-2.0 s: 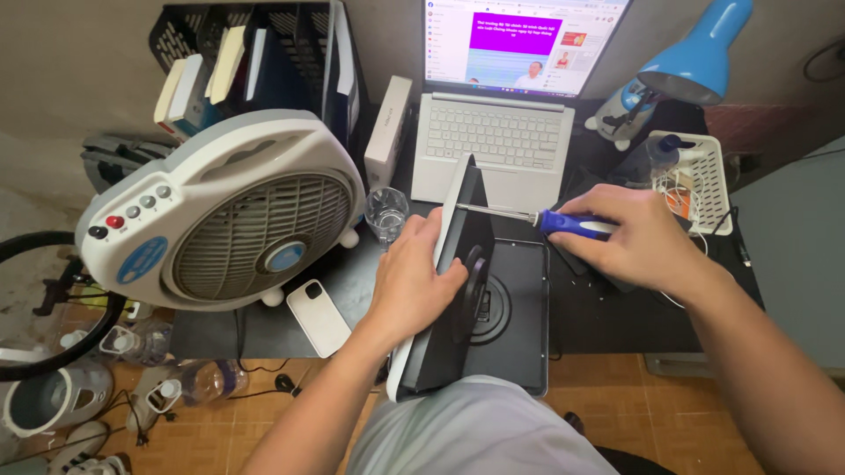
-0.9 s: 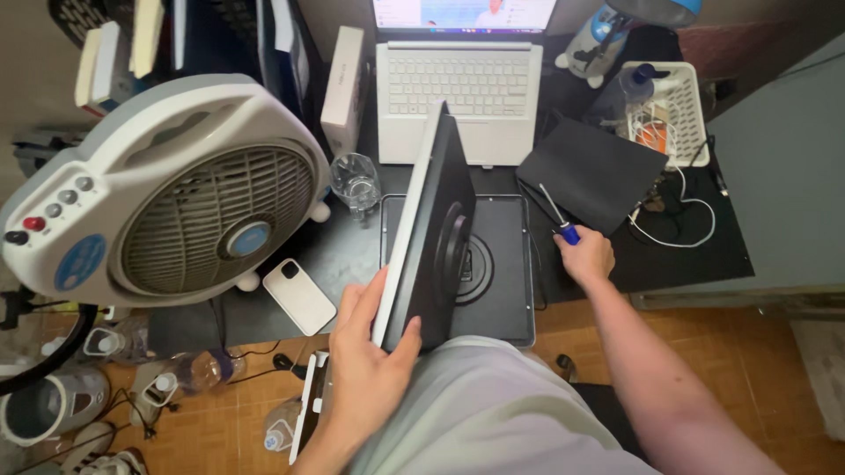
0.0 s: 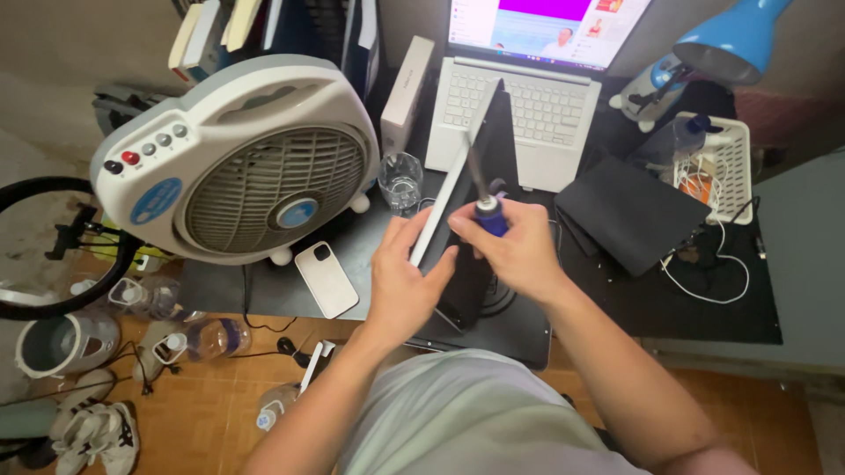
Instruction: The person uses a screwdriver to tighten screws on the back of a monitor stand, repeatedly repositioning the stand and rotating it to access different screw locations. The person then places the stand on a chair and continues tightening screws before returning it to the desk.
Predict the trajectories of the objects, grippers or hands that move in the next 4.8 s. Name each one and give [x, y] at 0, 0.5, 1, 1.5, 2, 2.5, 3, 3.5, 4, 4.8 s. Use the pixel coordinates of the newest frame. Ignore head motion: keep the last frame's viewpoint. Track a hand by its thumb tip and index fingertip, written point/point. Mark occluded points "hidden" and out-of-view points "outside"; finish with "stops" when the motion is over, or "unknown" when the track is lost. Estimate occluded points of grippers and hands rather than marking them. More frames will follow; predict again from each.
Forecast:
square black panel with white rim: [473, 198] [472, 199] [476, 199] [481, 195] [478, 196] [480, 203] [481, 209] stops
blue-handled screwdriver: [487, 206] [483, 219] [486, 220] [482, 226] [492, 219] [504, 212] [515, 219] [562, 265] stops
left hand: [453, 253]/[434, 209] [454, 255]/[439, 211] [456, 257]/[444, 209] [458, 259]/[446, 211] [452, 251]/[449, 214] [450, 247]/[451, 219] [454, 248]/[455, 217] stops
right hand: [456, 221]/[457, 222] [451, 227]/[453, 226] [454, 231]/[455, 228] [456, 233]/[460, 235] [457, 235]/[458, 232] [461, 236]/[473, 236] [512, 235]/[504, 236] [575, 289]/[572, 252] [566, 289]/[565, 253] [592, 291]/[590, 255]

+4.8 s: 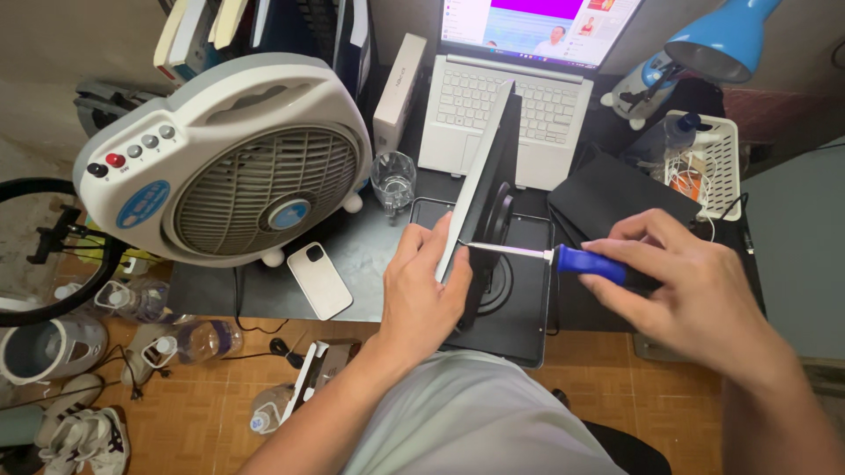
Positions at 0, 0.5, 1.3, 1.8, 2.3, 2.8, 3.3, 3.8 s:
blue-handled screwdriver: [561, 259] [549, 272] [561, 265] [563, 267] [553, 278] [549, 275] [540, 268] [540, 261]
right hand: [595, 286]/[592, 250] [576, 304]/[575, 280] [591, 293]/[583, 265] [594, 297]/[594, 264] [579, 311]/[580, 289] [579, 304]/[581, 283] [599, 305]/[589, 267] [604, 279]/[596, 256]

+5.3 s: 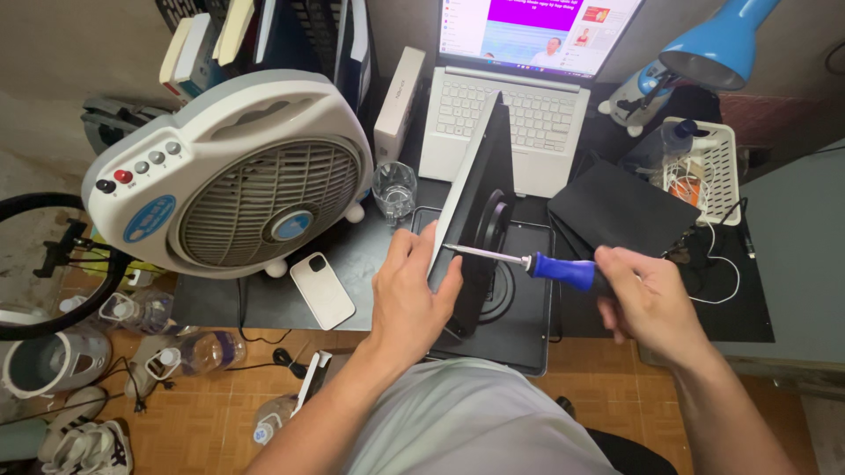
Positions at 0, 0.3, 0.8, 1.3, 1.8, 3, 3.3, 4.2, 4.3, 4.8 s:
blue-handled screwdriver: [539, 265] [542, 261] [539, 267] [535, 275] [535, 278] [543, 281] [547, 267] [533, 269] [532, 271] [594, 234]
left hand: [457, 263]/[437, 220] [459, 261]/[440, 218] [458, 261]/[441, 218] [456, 262]/[442, 220] [455, 262]/[445, 220] [462, 260]/[451, 215] [461, 261]/[451, 218] [455, 260]/[441, 220] [455, 261]/[441, 219] [428, 271]/[412, 241]
right hand: [607, 267]/[602, 287] [584, 289]/[595, 255] [571, 294]/[582, 266] [563, 305]/[563, 281] [565, 298]/[560, 291] [557, 295]/[551, 305] [555, 283]/[563, 255] [541, 282]/[545, 275] [538, 281]/[546, 286] [600, 243]/[592, 248]

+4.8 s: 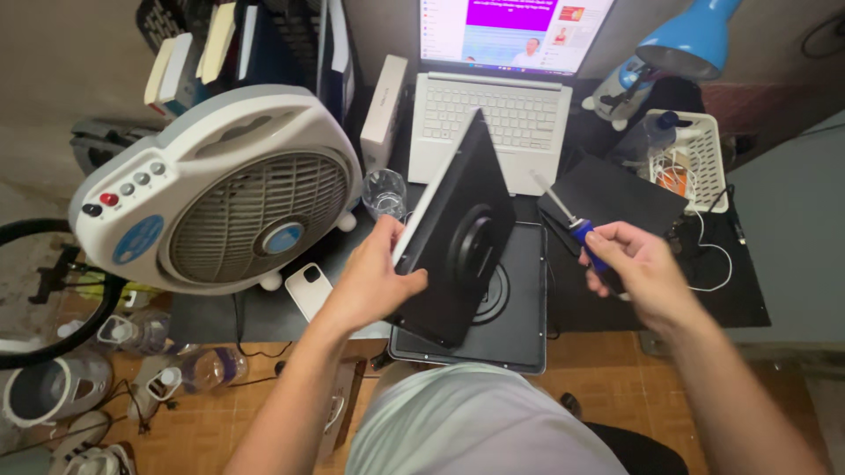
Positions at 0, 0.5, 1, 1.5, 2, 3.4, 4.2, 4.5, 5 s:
square black panel with white rim: [458, 231] [445, 234] [473, 258] [473, 250] [505, 246] [475, 231] [480, 219] [477, 219] [471, 223]
blue-handled screwdriver: [582, 231] [575, 274] [607, 268] [626, 257] [633, 210] [538, 171] [611, 307] [610, 304] [603, 290]
left hand: [420, 277]/[403, 248] [380, 284]/[369, 257] [396, 311]/[394, 265] [397, 300]/[398, 261] [447, 327]/[444, 295] [434, 254]/[419, 237] [429, 249]/[415, 232] [429, 251]/[411, 233] [426, 256]/[414, 224]
right hand: [589, 239]/[582, 245] [555, 273]/[549, 283] [568, 284]/[588, 277] [581, 272]/[604, 270] [576, 255]/[612, 235] [510, 196]/[522, 158] [607, 310]/[616, 323] [605, 307]/[614, 323] [602, 302]/[599, 307]

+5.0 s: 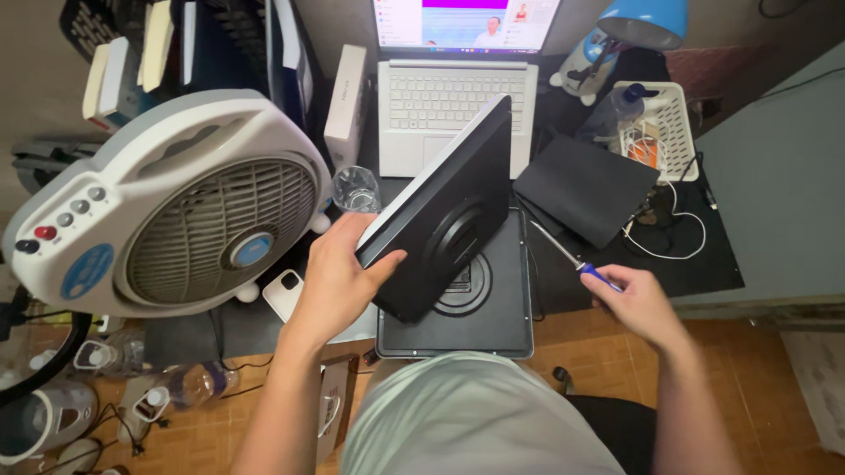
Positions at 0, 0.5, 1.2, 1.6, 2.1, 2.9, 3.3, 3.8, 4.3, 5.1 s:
blue-handled screwdriver: [586, 269] [543, 265] [499, 259] [497, 258] [497, 262] [505, 273] [506, 269] [506, 270] [506, 279] [510, 283]
left hand: [401, 255]/[385, 224] [416, 270]/[403, 213] [413, 261]/[390, 214] [416, 261]/[391, 215] [417, 262]/[392, 215] [423, 261]/[399, 214] [425, 262]/[401, 215] [424, 263]/[400, 218] [425, 264]/[402, 218] [427, 269]/[406, 222]
right hand: [586, 281]/[584, 286] [551, 283]/[545, 277] [506, 279]/[510, 253] [502, 279]/[508, 254] [504, 280]/[509, 256] [518, 297]/[523, 271] [516, 293]/[523, 269] [520, 294]/[518, 270] [522, 290]/[520, 288] [536, 320]/[539, 286]

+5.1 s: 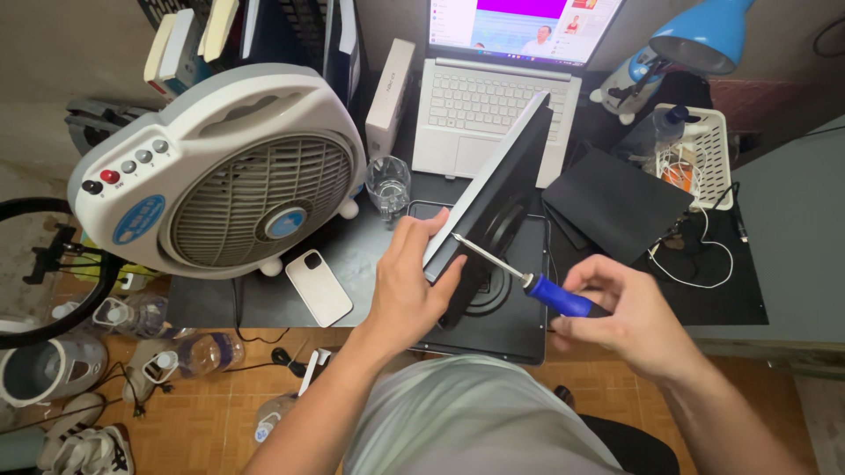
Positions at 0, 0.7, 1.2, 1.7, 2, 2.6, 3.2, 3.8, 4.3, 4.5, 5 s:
blue-handled screwdriver: [536, 285] [535, 262] [537, 264] [549, 259] [544, 263] [540, 265] [538, 269] [537, 274] [546, 268] [544, 269] [541, 275]
right hand: [560, 323]/[566, 292] [605, 289]/[601, 256] [602, 290]/[592, 278] [614, 284]/[619, 251] [616, 263]/[595, 278] [591, 292]/[585, 277] [584, 282]/[570, 290] [579, 279]/[567, 285] [572, 294]/[580, 264] [567, 292]/[579, 266] [571, 287]/[569, 293]

